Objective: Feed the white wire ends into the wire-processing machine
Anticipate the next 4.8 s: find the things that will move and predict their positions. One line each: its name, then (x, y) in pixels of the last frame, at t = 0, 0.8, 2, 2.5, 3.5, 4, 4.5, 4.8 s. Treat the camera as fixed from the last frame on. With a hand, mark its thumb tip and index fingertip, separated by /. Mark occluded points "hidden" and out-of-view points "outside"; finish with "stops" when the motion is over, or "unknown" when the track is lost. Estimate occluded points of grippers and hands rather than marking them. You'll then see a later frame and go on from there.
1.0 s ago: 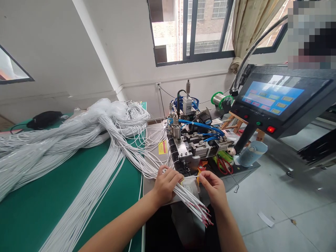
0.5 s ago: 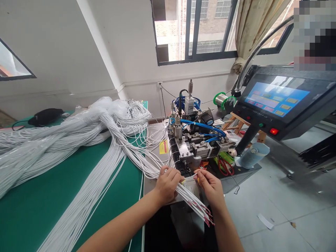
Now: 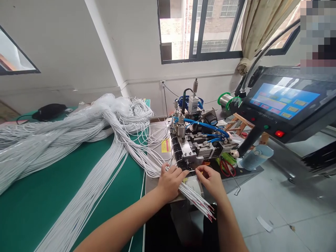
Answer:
bundle of white wires: (185, 190) (187, 186) (187, 193) (187, 196) (185, 189) stops
single white wire: hidden hidden hidden (196, 185) (187, 166) (190, 167) stops
left hand: (180, 180)/(188, 172) (179, 179)/(191, 169) (181, 182)/(191, 176) (187, 189)/(191, 183) (179, 181)/(186, 171) (181, 179)/(187, 169) stops
right hand: (196, 170)/(196, 172) (193, 167)/(196, 173) (199, 196)/(194, 187) (204, 190)/(202, 184) (196, 169)/(197, 172) (196, 165)/(196, 169) stops

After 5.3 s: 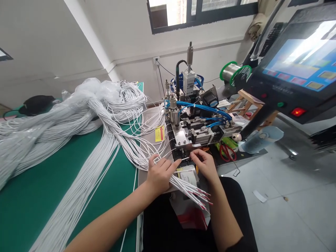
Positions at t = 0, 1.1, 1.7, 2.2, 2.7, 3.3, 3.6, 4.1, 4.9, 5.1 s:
bundle of white wires: (176, 182) (179, 177) (178, 176) (179, 179) (179, 179) (180, 175) (181, 175) (181, 175) (180, 177) (179, 177)
single white wire: hidden hidden hidden hidden (187, 167) (184, 160) (185, 161) (184, 158) stops
left hand: (175, 170)/(180, 160) (170, 169)/(187, 157) (173, 167)/(179, 160) (174, 168)/(184, 163) (180, 170)/(183, 164) (176, 164)/(179, 164) (174, 164)/(181, 162) (176, 163)/(185, 159) (174, 166)/(181, 160) (171, 167)/(180, 160)
right hand: (191, 154)/(192, 159) (191, 154)/(192, 161) (211, 165)/(208, 170) (211, 176)/(209, 175) (193, 167)/(193, 168) (192, 157)/(189, 158) (192, 159)/(190, 160) (189, 155)/(192, 161) (200, 165)/(200, 170) (211, 170)/(209, 175)

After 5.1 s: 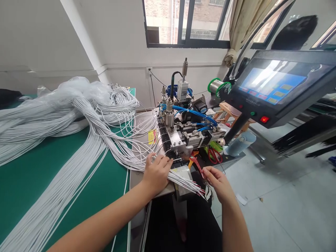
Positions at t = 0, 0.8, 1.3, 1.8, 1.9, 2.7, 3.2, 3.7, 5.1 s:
bundle of white wires: (174, 178) (174, 187) (175, 182) (175, 179) (175, 179) (177, 179) (175, 179) (175, 187) (176, 178)
single white wire: hidden (191, 173) (185, 167) (180, 160) (180, 159) (180, 158) hidden hidden hidden
single white wire: hidden hidden hidden hidden hidden hidden hidden (186, 172) (178, 161)
left hand: (166, 168)/(174, 161) (176, 176)/(183, 167) (174, 170)/(174, 173) (165, 170)/(174, 161) (165, 170)/(175, 160) (168, 170)/(179, 159) (165, 169)/(171, 157) (176, 175)/(180, 169) (166, 168)/(174, 160)
right hand: (203, 169)/(201, 174) (204, 174)/(198, 169) (199, 163)/(195, 162) (185, 160)/(186, 160) (184, 159)/(186, 161) (183, 157)/(186, 164) (203, 176)/(200, 182) (196, 167)/(197, 171) (186, 160)/(189, 167)

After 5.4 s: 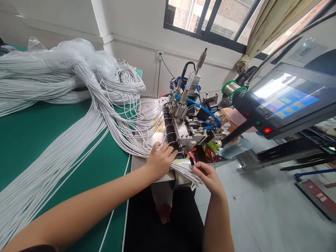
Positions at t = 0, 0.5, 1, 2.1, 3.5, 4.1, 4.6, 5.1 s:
single white wire: hidden hidden (186, 156) (182, 151) (179, 150) hidden hidden hidden
left hand: (169, 158)/(177, 151) (168, 160)/(175, 150) (177, 156)/(177, 156) (169, 158)/(178, 152) (169, 157)/(174, 151) (170, 157)/(179, 153) (177, 156)/(181, 154) (173, 158)/(180, 153)
right hand: (194, 168)/(195, 173) (193, 170)/(193, 173) (196, 154)/(196, 158) (186, 150)/(188, 155) (190, 154)/(191, 161) (196, 171)/(194, 173) (195, 150)/(193, 154) (190, 151)/(189, 154)

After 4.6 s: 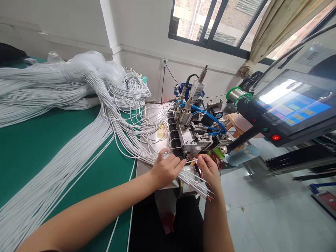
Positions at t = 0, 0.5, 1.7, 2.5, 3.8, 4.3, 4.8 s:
single white wire: (191, 162) (189, 160) (184, 159) hidden hidden hidden hidden
single white wire: hidden hidden hidden (195, 172) (187, 158) (188, 157) (185, 159)
left hand: (181, 163)/(185, 161) (177, 165)/(184, 160) (174, 165)/(177, 162) (183, 168)/(189, 166) (174, 171)/(182, 159) (174, 170)/(187, 158) (172, 169)/(180, 158)
right hand: (200, 157)/(198, 161) (194, 158)/(193, 161) (192, 160)/(193, 166) (205, 174)/(204, 177) (191, 157)/(193, 162) (191, 156)/(193, 162) (195, 163)/(194, 169)

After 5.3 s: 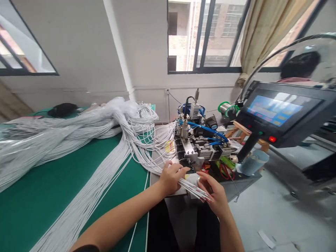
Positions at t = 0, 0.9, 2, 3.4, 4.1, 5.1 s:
single white wire: hidden (196, 177) (191, 167) hidden hidden hidden
left hand: (182, 177)/(188, 170) (188, 180)/(191, 176) (177, 175)/(188, 168) (184, 174)/(191, 170) (182, 172)/(184, 174) (181, 177)/(190, 171)
right hand: (199, 185)/(196, 177) (206, 177)/(204, 176) (195, 166)/(196, 170) (205, 172)/(203, 173) (201, 170)/(198, 170) (198, 169)/(196, 172)

